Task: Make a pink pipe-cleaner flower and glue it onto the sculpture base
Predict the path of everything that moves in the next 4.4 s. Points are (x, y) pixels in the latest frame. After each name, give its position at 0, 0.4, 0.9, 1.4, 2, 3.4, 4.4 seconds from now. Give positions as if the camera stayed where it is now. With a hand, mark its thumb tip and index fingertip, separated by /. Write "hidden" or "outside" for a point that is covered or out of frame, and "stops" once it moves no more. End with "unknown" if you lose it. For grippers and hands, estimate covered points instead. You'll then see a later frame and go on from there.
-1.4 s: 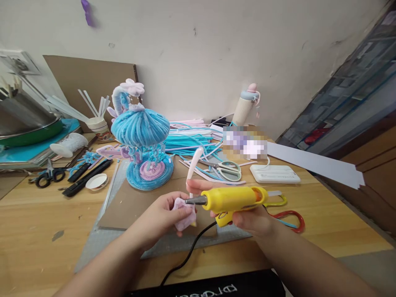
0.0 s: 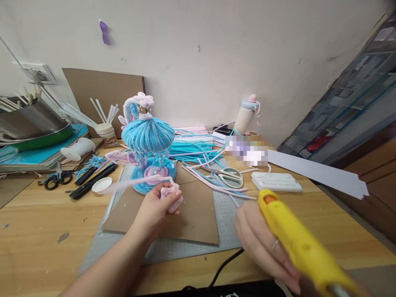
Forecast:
yellow hot glue gun: (234, 176) (226, 177) (219, 195) (220, 186) (216, 193) (219, 193) (220, 199)
pink pipe-cleaner flower: (171, 196) (169, 194) (166, 197) (170, 198) (172, 211) (168, 199) (164, 189)
left hand: (184, 191)/(175, 189) (183, 193)/(176, 189) (175, 194)/(178, 193) (182, 205)/(176, 196) (178, 213)/(179, 205) (176, 205)/(175, 188) (171, 185)/(166, 179)

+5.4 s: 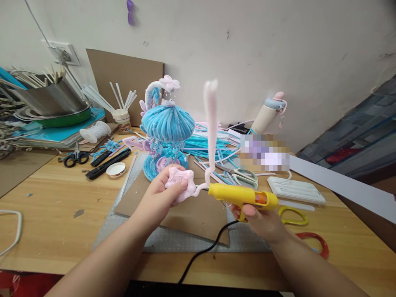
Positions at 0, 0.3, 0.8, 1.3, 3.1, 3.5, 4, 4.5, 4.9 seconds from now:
yellow hot glue gun: (243, 196) (242, 196) (245, 196) (246, 195) hidden (245, 196) (222, 186) (227, 188) (227, 188)
pink pipe-cleaner flower: (181, 183) (182, 185) (184, 186) (185, 187) (183, 181) (182, 180) (182, 183) (194, 195) (198, 199)
left hand: (191, 179)/(185, 175) (192, 181)/(186, 177) (195, 183)/(189, 178) (195, 184)/(190, 181) (194, 180)/(190, 184) (194, 178)/(190, 182) (196, 179)/(188, 180) (206, 188)/(197, 196) (210, 192)/(199, 201)

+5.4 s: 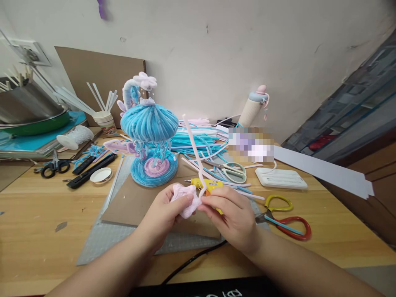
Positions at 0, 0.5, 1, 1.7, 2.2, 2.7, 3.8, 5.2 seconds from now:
left hand: (197, 191)/(188, 199) (197, 192)/(188, 198) (197, 194)/(188, 198) (198, 193)/(188, 197) (198, 194)/(189, 197) (198, 194)/(188, 197) (196, 195)/(189, 204) (194, 201)/(194, 202)
right hand: (202, 205)/(201, 203) (201, 206)/(199, 202) (201, 208)/(201, 200) (203, 206)/(201, 199) (203, 205)/(201, 198) (202, 205)/(198, 194) (208, 205)/(196, 192) (202, 216)/(198, 204)

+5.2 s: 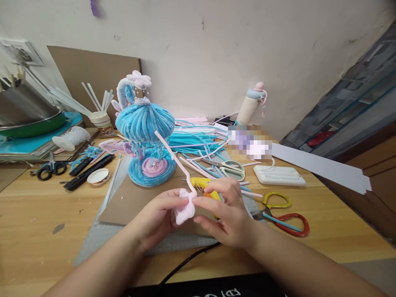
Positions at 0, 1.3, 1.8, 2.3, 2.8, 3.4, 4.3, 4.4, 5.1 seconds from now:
pink pipe-cleaner flower: (184, 207) (193, 215) (194, 221) (189, 213) (185, 201) (179, 196) (184, 204) (184, 205) (185, 208)
left hand: (191, 200)/(191, 202) (200, 208)/(197, 193) (201, 217)/(194, 197) (197, 205)/(194, 196) (194, 192)/(189, 192) (192, 190)/(183, 182) (198, 203)/(192, 190) stops
right hand: (199, 216)/(194, 203) (198, 217)/(195, 220) (202, 221)/(195, 230) (202, 213)/(196, 213) (211, 201)/(192, 199) (211, 201)/(188, 197) (197, 197)/(196, 197) (197, 197)/(196, 197) (195, 201)/(189, 197)

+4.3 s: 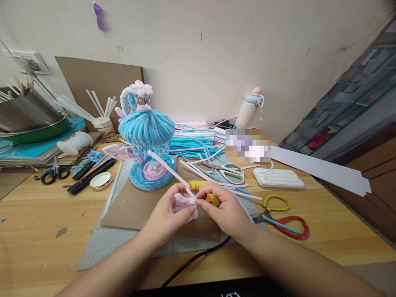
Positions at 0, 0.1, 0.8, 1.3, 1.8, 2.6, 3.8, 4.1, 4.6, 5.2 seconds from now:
pink pipe-cleaner flower: (185, 206) (185, 207) (186, 211) (186, 212) (186, 214) (184, 212) (186, 215) (187, 215) (198, 194) (195, 197)
left hand: (198, 205)/(193, 193) (198, 205)/(192, 193) (200, 207)/(194, 195) (201, 212)/(195, 197) (202, 214)/(194, 197) (185, 188)/(191, 191) (183, 185)/(187, 185) (183, 189)/(187, 182) (186, 192)/(183, 190) (200, 206)/(198, 201)
right hand: (198, 200)/(197, 200) (197, 199)/(197, 200) (196, 203)/(189, 200) (196, 206)/(191, 202) (197, 215)/(190, 205) (192, 243)/(188, 200) (185, 234)/(186, 201) (189, 231)/(187, 202) (199, 205)/(201, 187) (197, 208)/(194, 192)

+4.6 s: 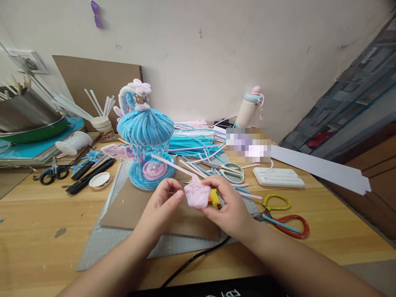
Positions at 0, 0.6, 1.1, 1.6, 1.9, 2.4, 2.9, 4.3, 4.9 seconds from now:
left hand: (185, 191)/(182, 190) (199, 206)/(198, 201) (192, 200)/(191, 206) (183, 191)/(182, 196) (200, 210)/(198, 206) (190, 201)/(191, 208) (196, 205)/(199, 208) (186, 198)/(193, 197) (180, 193)/(181, 201)
right hand: (199, 205)/(200, 187) (196, 208)/(194, 191) (198, 209)/(192, 193) (203, 200)/(204, 184) (201, 203)/(201, 187) (203, 204)/(200, 189) (200, 206)/(196, 193) (198, 212)/(199, 192) (198, 211)/(203, 188)

